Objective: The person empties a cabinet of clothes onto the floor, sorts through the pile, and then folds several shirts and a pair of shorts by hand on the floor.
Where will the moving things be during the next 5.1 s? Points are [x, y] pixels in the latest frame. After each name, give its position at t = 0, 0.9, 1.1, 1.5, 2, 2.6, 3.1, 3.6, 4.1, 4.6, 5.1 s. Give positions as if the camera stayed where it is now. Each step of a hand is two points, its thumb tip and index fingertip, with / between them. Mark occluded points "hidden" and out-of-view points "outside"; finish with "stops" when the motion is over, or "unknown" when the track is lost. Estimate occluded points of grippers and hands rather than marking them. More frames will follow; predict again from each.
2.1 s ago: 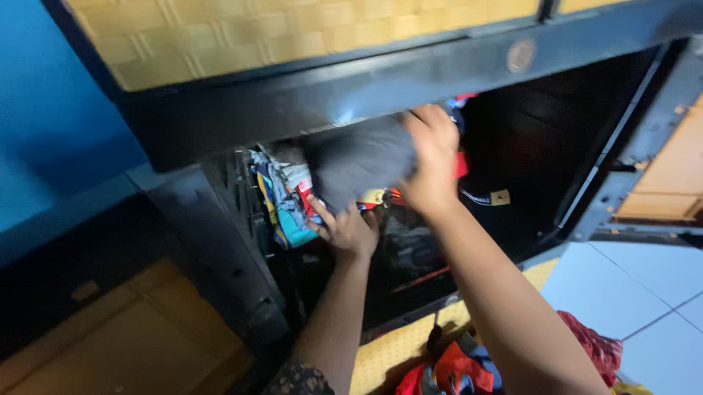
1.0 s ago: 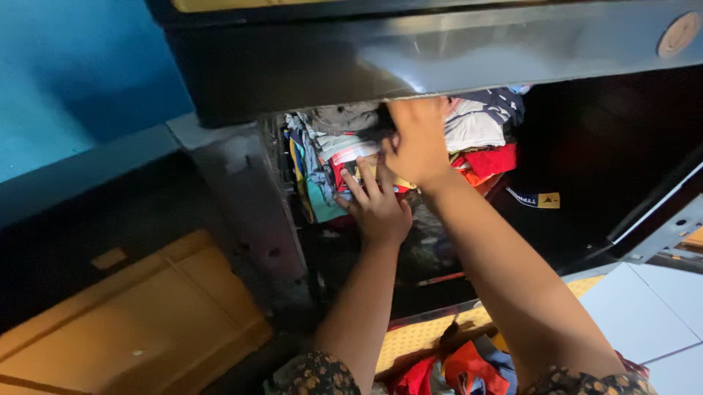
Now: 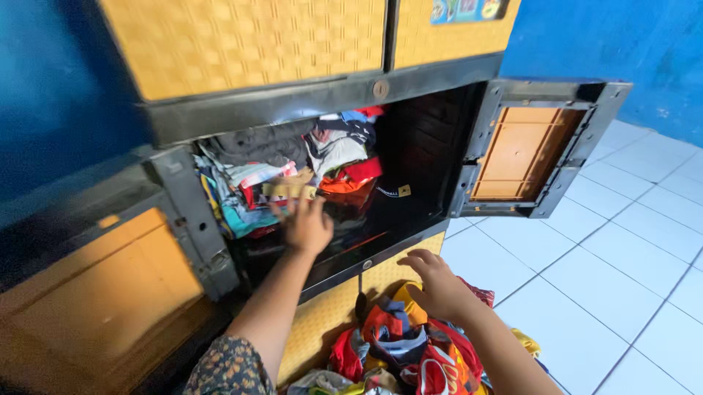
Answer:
left hand: [326, 217]/[321, 198] [419, 368]/[416, 347] [440, 391]/[437, 362] outside outside outside outside outside outside outside outside
right hand: [409, 288]/[401, 261] [451, 387]/[444, 351] outside/[460, 370] outside outside outside outside outside outside outside outside

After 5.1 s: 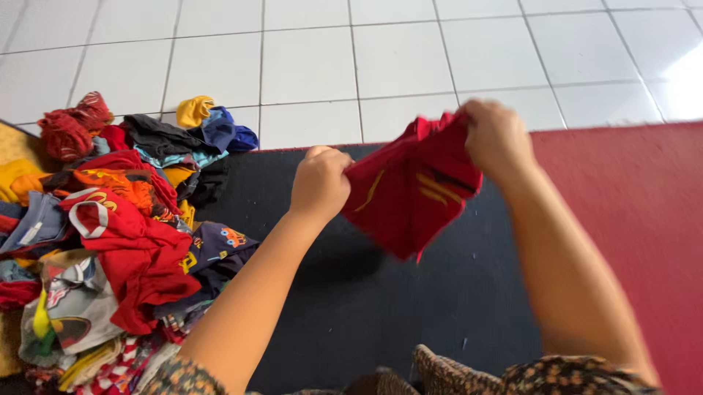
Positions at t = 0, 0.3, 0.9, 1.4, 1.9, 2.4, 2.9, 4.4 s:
red long-sleeved shirt with yellow print: [413, 184] [418, 166] [403, 140] [384, 170] [391, 157] [382, 154] [349, 234] [376, 212]
left hand: [342, 167]/[351, 165] [363, 170]/[380, 160] [315, 132]/[324, 110] [356, 227]/[350, 216] [387, 233]/[375, 213] [274, 170]/[291, 170] [183, 323]/[164, 300] [283, 306]/[306, 288]
right hand: [471, 120]/[462, 115] [426, 151]/[438, 124] [451, 159]/[446, 138] [432, 204]/[446, 181] [369, 225]/[361, 207] [420, 209]/[412, 178] [460, 287]/[452, 273] [465, 281]/[458, 274]

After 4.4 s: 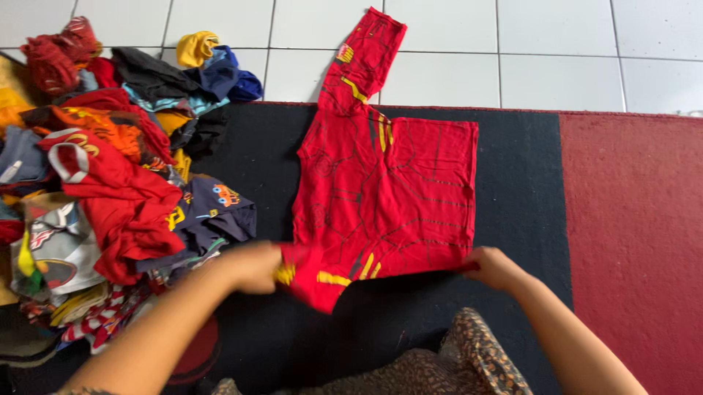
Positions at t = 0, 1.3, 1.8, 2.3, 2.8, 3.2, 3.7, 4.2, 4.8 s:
red long-sleeved shirt with yellow print: [379, 195] [384, 169] [374, 173] [380, 177] [380, 181] [379, 176] stops
left hand: [270, 282]/[297, 265] [307, 210]/[299, 207] [295, 222]/[284, 201] [329, 241]/[323, 213] [323, 194]/[305, 172] [331, 109]/[310, 90] [332, 106]/[328, 95] [383, 175]/[391, 152] [309, 226]/[313, 218]
right hand: [468, 274]/[462, 266] [478, 216]/[479, 220] [443, 234]/[465, 218] [393, 230]/[404, 207] [409, 220]/[425, 199] [402, 215]/[417, 197] [400, 216]/[418, 196] [430, 206]/[423, 194] [448, 218]/[461, 203]

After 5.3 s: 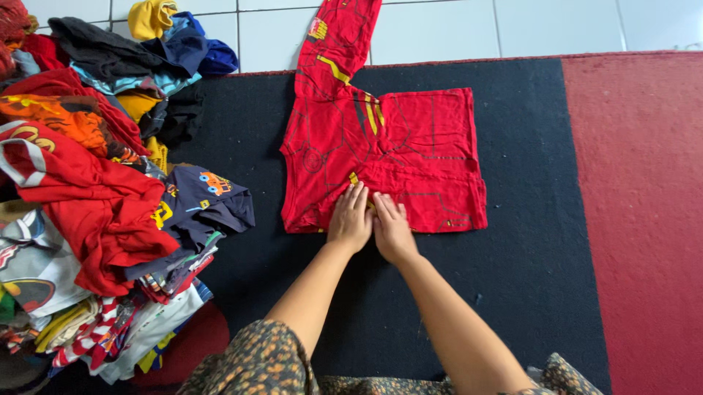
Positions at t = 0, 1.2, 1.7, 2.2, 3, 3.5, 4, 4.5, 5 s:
red long-sleeved shirt with yellow print: [382, 160] [382, 160] [380, 186] [383, 189] [384, 191] [386, 195] [389, 197] [387, 187] [385, 193]
left hand: [374, 212]/[369, 189] [312, 100]/[310, 94] [294, 200]/[299, 183] [332, 172]/[328, 155] [341, 236]/[347, 230] [340, 231]/[342, 229] [323, 201]/[322, 194] [379, 209]/[372, 201] [366, 206]/[366, 203]
right hand: [374, 219]/[375, 194] [459, 114]/[458, 102] [484, 185]/[476, 179] [411, 198]/[417, 176] [376, 225]/[350, 214] [402, 210]/[390, 199] [466, 187]/[467, 185] [430, 180]/[438, 159] [452, 184]/[445, 177]

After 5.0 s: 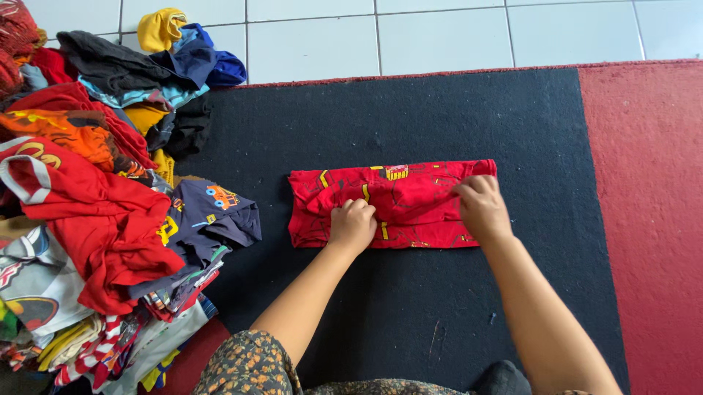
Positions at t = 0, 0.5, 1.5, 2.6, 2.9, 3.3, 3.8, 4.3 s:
red long-sleeved shirt with yellow print: [391, 205] [391, 204] [395, 197] [345, 208] [333, 206] [339, 198] [339, 198] [347, 194]
left hand: [372, 218]/[372, 214] [313, 192]/[311, 178] [388, 182]/[392, 170] [323, 202]/[322, 187] [297, 204]/[288, 190] [347, 203]/[337, 178] [337, 190]/[312, 165] [309, 163]/[354, 169]
right hand: [461, 197]/[453, 189] [474, 183]/[480, 173] [396, 193]/[401, 168] [319, 255]/[314, 231] [358, 213]/[354, 197] [348, 202]/[355, 174] [359, 186]/[372, 164] [367, 212]/[354, 196]

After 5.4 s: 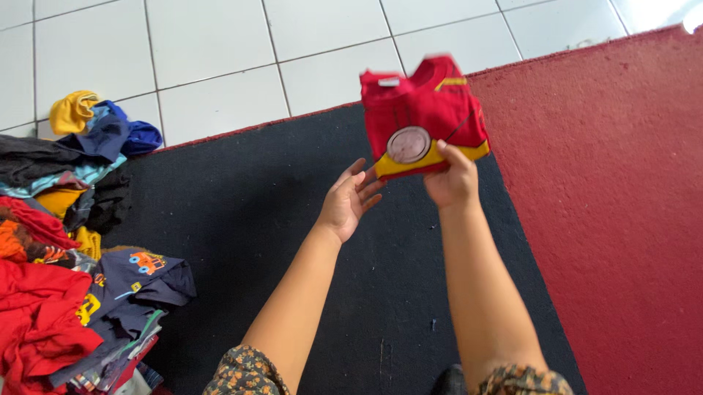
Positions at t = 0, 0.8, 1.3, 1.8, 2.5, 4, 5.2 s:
red long-sleeved shirt with yellow print: [424, 118] [437, 127] stops
red T-shirt with grey trim: [38, 318] [38, 318] [38, 318] [41, 320] [287, 171] [305, 201] [284, 230]
left hand: [360, 174]/[364, 161] [297, 218]/[299, 210] [103, 273]/[86, 265] [16, 272]/outside [207, 206]/[211, 200] [231, 235]/[215, 232] [208, 267]/[219, 239]
right hand: [443, 145]/[442, 127] [330, 200]/[328, 196] [172, 258]/[175, 250] [203, 246]/[206, 238] [278, 250]/[293, 205] [357, 248]/[381, 234] [384, 200]/[386, 183]

